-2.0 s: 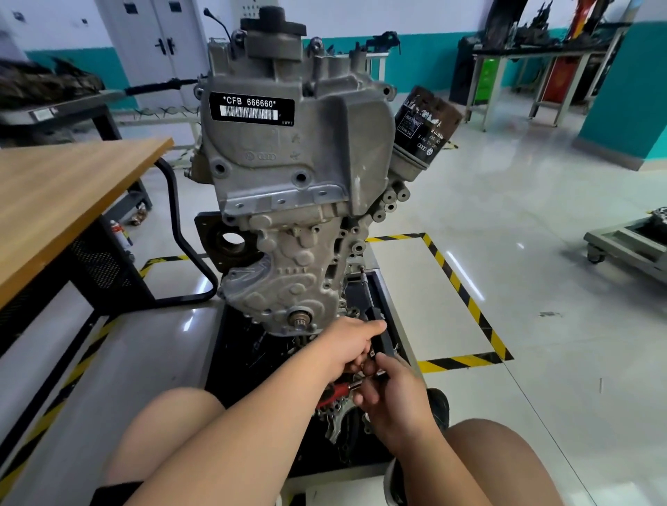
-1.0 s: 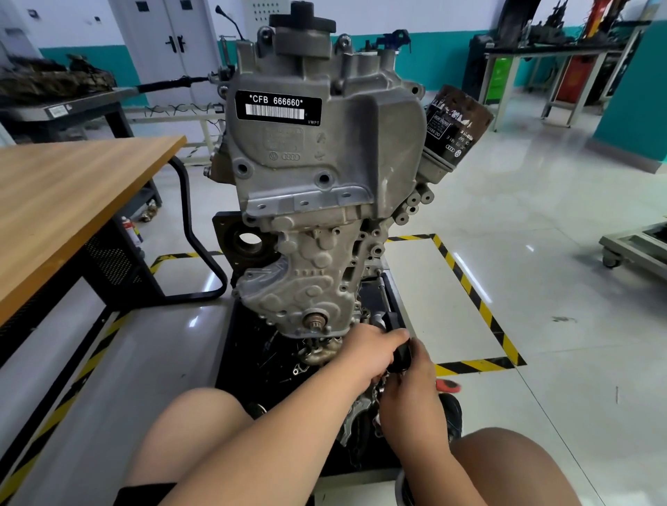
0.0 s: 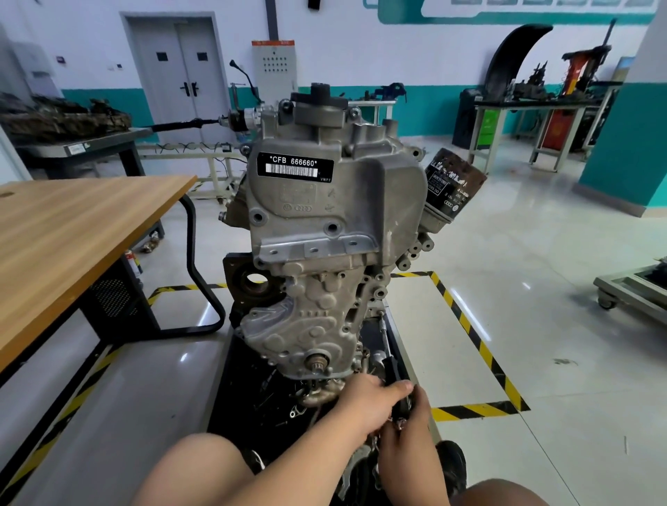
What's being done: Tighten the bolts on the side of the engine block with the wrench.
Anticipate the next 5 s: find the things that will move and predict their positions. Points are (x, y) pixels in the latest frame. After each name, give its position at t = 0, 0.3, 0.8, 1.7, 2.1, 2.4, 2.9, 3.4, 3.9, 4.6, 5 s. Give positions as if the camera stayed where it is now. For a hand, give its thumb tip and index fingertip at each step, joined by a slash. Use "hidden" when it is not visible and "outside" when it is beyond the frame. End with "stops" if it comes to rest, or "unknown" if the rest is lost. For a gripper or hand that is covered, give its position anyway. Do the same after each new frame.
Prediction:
left hand: (410, 378)/(401, 392) (409, 379)/(397, 402) (413, 377)/(398, 398) (405, 388)/(393, 403) (408, 382)/(396, 406) (397, 391)/(391, 406) (403, 388)/(398, 400) (399, 390)/(395, 409) (408, 391)/(398, 408) (408, 385)/(399, 402) (402, 385)/(395, 400)
right hand: (385, 421)/(411, 379) (386, 422)/(381, 403) (387, 417)/(416, 377) (392, 415)/(394, 431) (401, 404)/(389, 420) (402, 405)/(400, 416) (399, 408)/(402, 402) (387, 414)/(409, 399) (396, 416)/(420, 397) (393, 418)/(416, 391) (396, 405)/(392, 403)

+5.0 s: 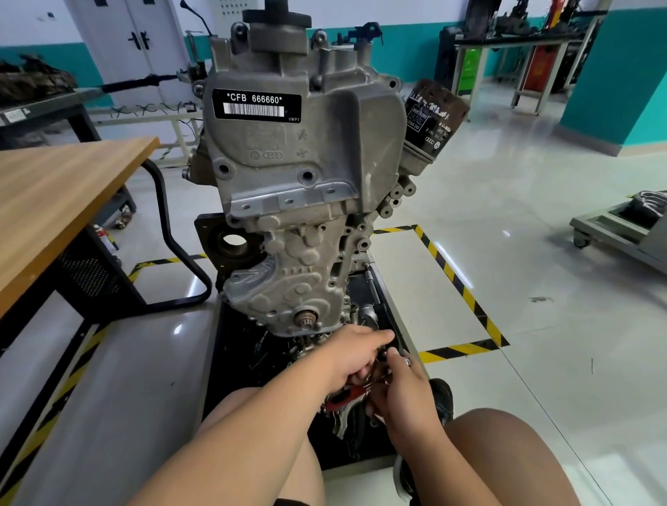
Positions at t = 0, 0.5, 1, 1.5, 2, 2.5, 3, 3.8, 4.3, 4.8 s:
left hand: (390, 332)/(383, 347) (394, 330)/(383, 348) (390, 329)/(380, 345) (389, 325)/(380, 345) (391, 327)/(379, 342) (392, 327)/(381, 349) (394, 325)/(381, 347) (395, 326)/(369, 345) (389, 322)/(373, 343) (386, 316)/(373, 342)
right hand: (385, 350)/(381, 349) (375, 361)/(390, 338) (376, 364)/(394, 340) (382, 353)/(371, 364) (377, 363)/(391, 339) (380, 358)/(379, 352) (375, 360)/(392, 340) (376, 367)/(396, 339) (374, 357)/(387, 342) (372, 358)/(382, 343)

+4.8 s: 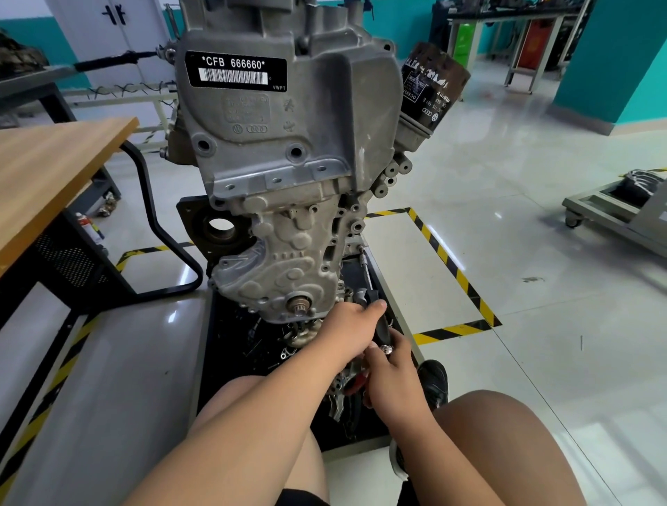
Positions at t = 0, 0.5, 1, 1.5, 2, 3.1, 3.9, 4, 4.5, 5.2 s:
black socket wrench with red handle: (380, 327) (381, 327) (381, 323) (384, 324) (394, 311) (409, 320) (394, 329) (395, 327) (394, 324) (388, 327)
left hand: (382, 300)/(368, 327) (389, 305)/(378, 325) (382, 300)/(371, 323) (379, 290)/(372, 319) (361, 252)/(365, 261) (360, 306)/(367, 314) (346, 298)/(356, 301) (345, 297)/(355, 297) (342, 288)/(353, 288) (343, 286)/(353, 288)
right hand: (367, 344)/(377, 328) (371, 347)/(387, 318) (371, 338)/(375, 330) (371, 344)/(383, 323) (393, 325)/(390, 329) (409, 331)/(405, 337) (400, 336)/(398, 337) (400, 334)/(397, 336) (402, 330)/(397, 329) (394, 335)/(393, 332)

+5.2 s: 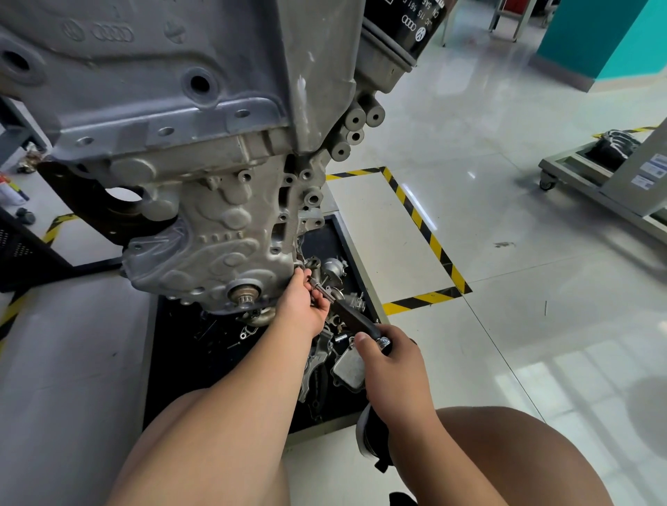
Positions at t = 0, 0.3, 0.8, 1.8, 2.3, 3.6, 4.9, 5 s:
black socket wrench with red handle: (353, 318) (349, 319) (345, 328) (316, 334) (329, 344) (321, 340) (326, 351) (326, 351)
left hand: (302, 266)/(314, 269) (304, 275)/(314, 273) (302, 277)/(314, 273) (304, 289)/(320, 295) (326, 313)/(324, 327) (292, 279)/(302, 262) (317, 216)/(333, 228) (319, 218)/(334, 224)
right hand: (359, 333)/(358, 329) (353, 332)/(353, 329) (348, 342)/(349, 334) (312, 357)/(314, 380) (341, 338)/(312, 358) (309, 355)/(318, 343) (310, 356)/(314, 351) (310, 355)/(314, 350)

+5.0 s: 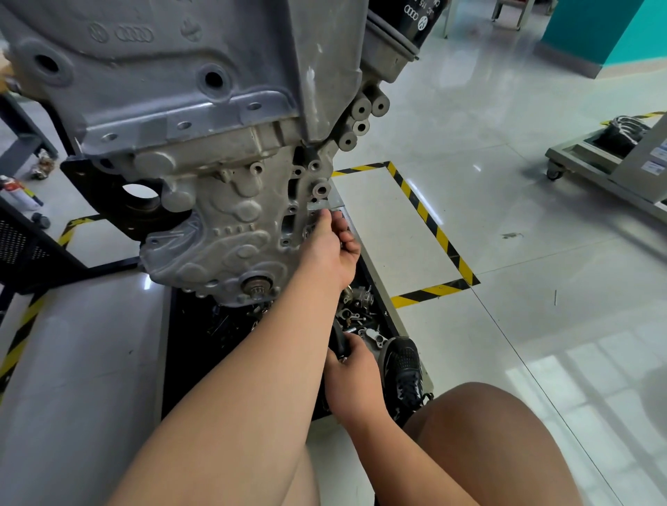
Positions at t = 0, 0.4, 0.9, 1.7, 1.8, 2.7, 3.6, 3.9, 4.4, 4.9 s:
black socket wrench with red handle: (338, 339) (336, 331) (334, 330) (332, 331) stops
small metal bolt: hidden hidden hidden (332, 220) (324, 214) (316, 168) stops
left hand: (327, 210)/(342, 214) (327, 267)/(335, 248) (312, 282)/(324, 267) (326, 219)/(333, 221) (321, 208)/(328, 219) (308, 170)/(333, 181) (306, 171)/(334, 174) (305, 155)/(334, 175) (316, 169)/(333, 172) (330, 232)/(343, 205)

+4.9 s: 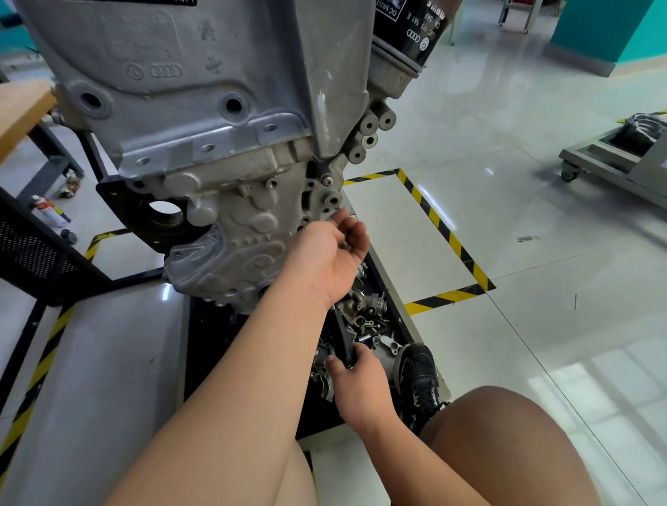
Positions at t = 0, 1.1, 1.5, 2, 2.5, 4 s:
small metal bolt: hidden (369, 212) (368, 221) (367, 252) hidden hidden
left hand: (343, 241)/(354, 215) (367, 206)/(377, 209) (365, 205)/(373, 217) (366, 244)/(387, 245) (314, 294)/(318, 306) (297, 251)/(321, 263)

